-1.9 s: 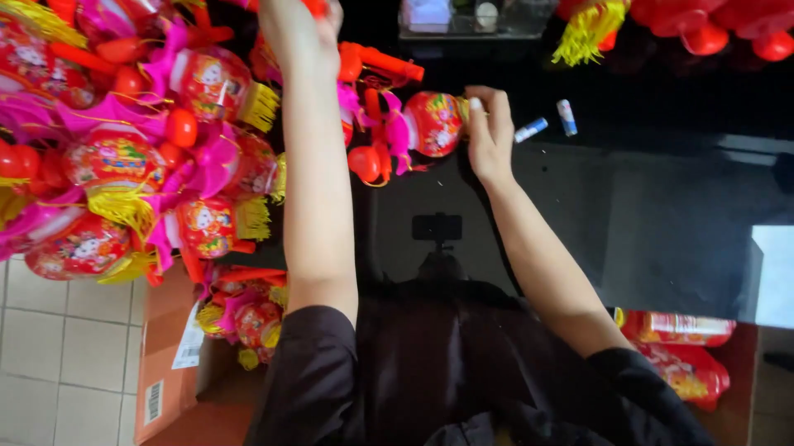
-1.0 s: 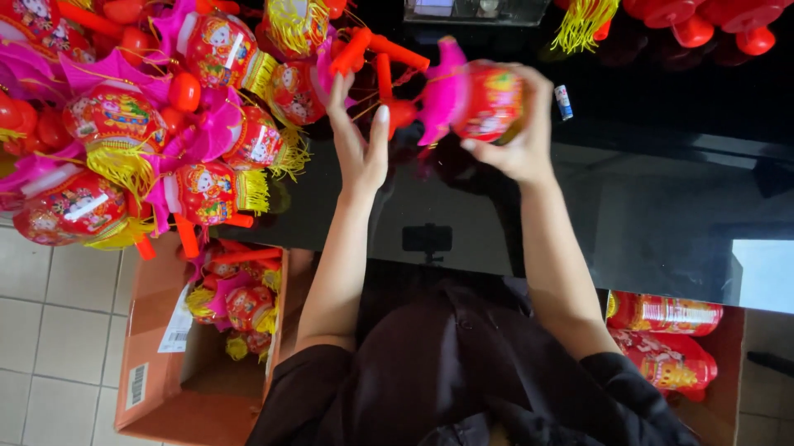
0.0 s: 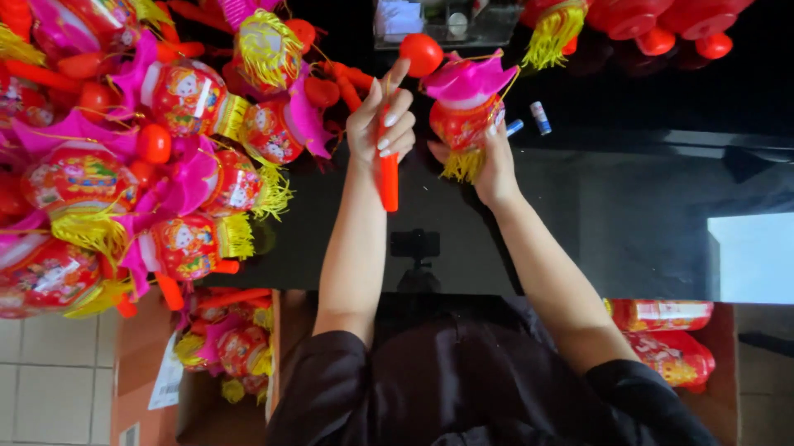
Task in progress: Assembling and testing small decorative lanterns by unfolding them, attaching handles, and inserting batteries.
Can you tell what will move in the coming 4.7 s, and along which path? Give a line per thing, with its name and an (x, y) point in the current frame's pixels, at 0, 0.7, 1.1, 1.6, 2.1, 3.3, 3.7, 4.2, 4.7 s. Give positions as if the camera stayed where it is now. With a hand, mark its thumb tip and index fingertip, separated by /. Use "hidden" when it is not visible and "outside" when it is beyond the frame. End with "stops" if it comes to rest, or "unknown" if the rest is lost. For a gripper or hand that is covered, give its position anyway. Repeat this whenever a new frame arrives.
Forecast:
red lantern with pink top and yellow tassel: (465, 116) (397, 133) (404, 135) (519, 134) (478, 133) (497, 100) (485, 109) (489, 110) (506, 104)
orange-red lantern handle tube: (388, 167) (453, 165) (487, 125) (599, 108) (545, 73) (572, 89) (564, 90) (565, 94) (587, 90)
left hand: (376, 84)/(407, 65) (436, 102)/(468, 74) (462, 135)/(471, 79) (349, 115)/(386, 68) (472, 178)/(494, 134) (412, 118)/(425, 122) (433, 157)/(454, 148) (445, 154)/(475, 161) (440, 158)/(449, 179)
right hand: (486, 126)/(479, 98) (497, 161)/(467, 161) (481, 146)/(488, 130) (634, 105)/(631, 60) (566, 64)/(510, 53) (544, 80)/(557, 67) (528, 87)/(553, 66) (535, 85)/(552, 68) (558, 83)/(579, 65)

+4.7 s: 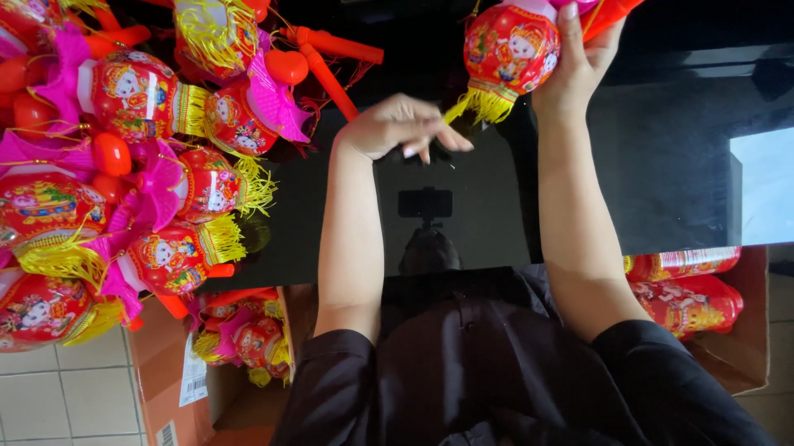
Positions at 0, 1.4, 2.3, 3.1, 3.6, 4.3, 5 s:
red lantern with pink top and yellow tassel: (510, 47) (461, 69) (479, 50) (445, 86) (411, 53) (391, 117) (365, 112)
orange-red lantern handle tube: (608, 16) (536, 66) (578, 40) (538, 44) (589, 35) (505, 65) (494, 91)
left hand: (438, 126)/(451, 148) (483, 136)/(425, 31) (464, 106)/(469, 128) (451, 114)/(462, 57) (430, 85)/(391, 19) (423, 117)/(360, 107) (488, 46)/(506, 32)
right hand: (572, 11)/outside (513, 46)/(521, 45) (543, 23)/(559, 9) (506, 37)/(510, 22) (562, 25)/(583, 10) (504, 70)/(506, 55) (505, 66)/(479, 105)

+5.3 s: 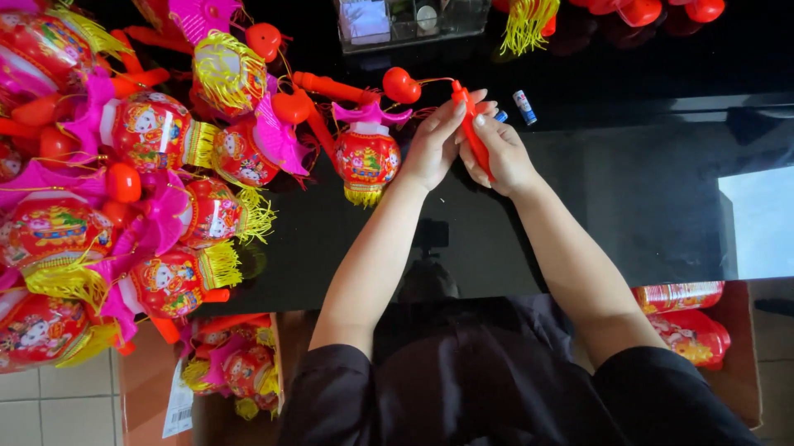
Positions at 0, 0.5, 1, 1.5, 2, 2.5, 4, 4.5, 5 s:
orange-red lantern handle tube: (474, 136) (475, 137) (471, 132) (470, 118) (458, 116) (457, 109) (461, 115) (465, 112) (466, 111)
left hand: (464, 105)/(483, 91) (462, 106)/(480, 97) (461, 100)/(477, 85) (463, 105)/(475, 89) (439, 97)/(452, 79) (429, 91)/(440, 75) (423, 86)/(437, 76) stops
right hand: (479, 115)/(459, 138) (475, 116)/(458, 141) (473, 117)/(457, 140) (461, 131)/(465, 128) (460, 134)/(466, 120) (488, 110)/(481, 134) (465, 134)/(483, 114) (473, 126)/(484, 106) (480, 123)/(494, 95)

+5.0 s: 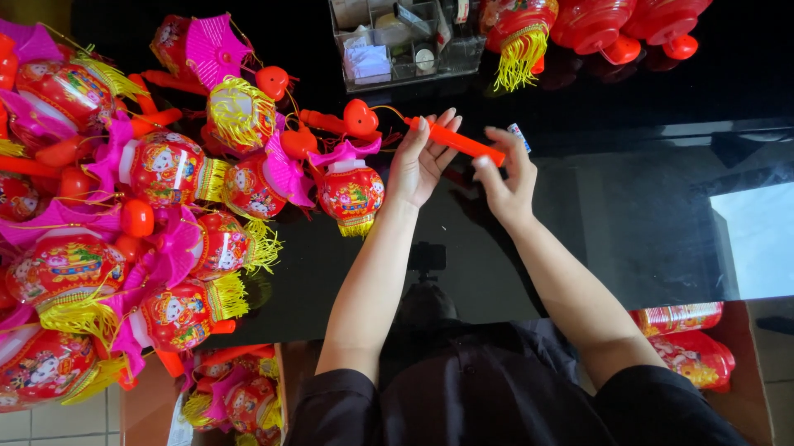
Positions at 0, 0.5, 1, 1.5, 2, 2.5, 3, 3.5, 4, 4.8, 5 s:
orange-red lantern handle tube: (465, 145) (467, 145) (484, 127) (427, 135) (433, 137) (470, 155) (477, 159) (469, 154) (478, 158) stops
blue and white AA battery: (490, 153) (490, 153) (490, 153) (490, 153) (484, 149) (497, 134) (515, 146) (491, 163) (516, 135) stops
left hand: (424, 121)/(435, 117) (424, 120)/(434, 119) (416, 119)/(428, 128) (423, 122)/(419, 127) (416, 119)/(436, 137) (465, 136)/(463, 155) (471, 141)/(464, 158) (462, 136)/(454, 153) (471, 142)/(458, 157) stops
right hand: (479, 156)/(491, 131) (486, 154)/(489, 131) (496, 150)/(495, 133) (473, 161)/(484, 129) (475, 152)/(478, 143) (511, 136)/(497, 126) (511, 142)/(508, 137) (494, 151)/(483, 130) (521, 136)/(520, 112) (522, 136)/(537, 125) (522, 136)/(535, 124)

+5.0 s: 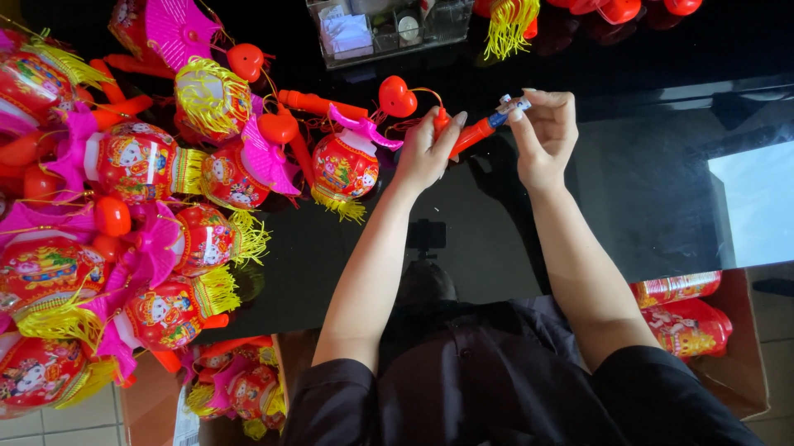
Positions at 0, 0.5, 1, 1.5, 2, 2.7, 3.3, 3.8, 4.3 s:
orange-red lantern handle tube: (471, 134) (466, 130) (464, 129) (467, 132) (466, 130) (462, 127) (455, 128) (461, 126) (464, 132)
blue and white AA battery: (506, 99) (506, 99) (502, 113) (509, 101) (509, 100) (486, 101) (447, 107) hidden hidden
left hand: (460, 117)/(453, 135) (456, 110)/(452, 133) (452, 110)/(448, 129) (458, 115)/(451, 131) (457, 112)/(450, 130) (441, 110)/(451, 129) (438, 104)/(439, 94) (449, 106)/(447, 89) (454, 110)/(443, 93)
right hand: (516, 108)/(530, 94) (502, 107)/(507, 91) (503, 120)/(504, 108) (513, 107)/(526, 87) (516, 103)/(522, 85) (453, 136)/(456, 107) (451, 142)/(453, 125) (457, 136)/(461, 119) (456, 133)/(461, 116)

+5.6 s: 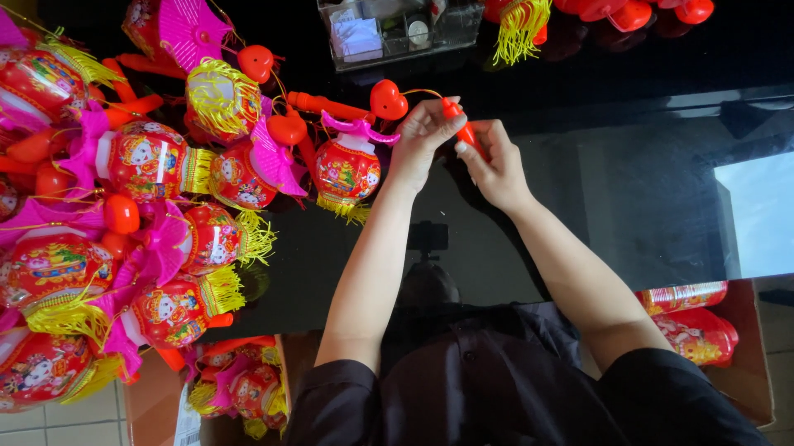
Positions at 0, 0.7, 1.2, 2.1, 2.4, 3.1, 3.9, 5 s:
orange-red lantern handle tube: (466, 135) (466, 141) (474, 152) (474, 153) (476, 152) (477, 159) (476, 155) (480, 161)
left hand: (463, 118)/(455, 101) (459, 118)/(451, 102) (460, 121)/(458, 95) (466, 121)/(457, 96) (466, 121)/(460, 97) (457, 119)/(458, 100) (457, 121)/(457, 97) (458, 143)/(467, 115)
right hand: (461, 145)/(465, 128) (457, 153)/(464, 135) (477, 132)/(460, 139) (472, 136)/(469, 136) (469, 140)/(468, 138) (467, 149)/(468, 139) (476, 137)/(468, 140) (484, 136)/(465, 173)

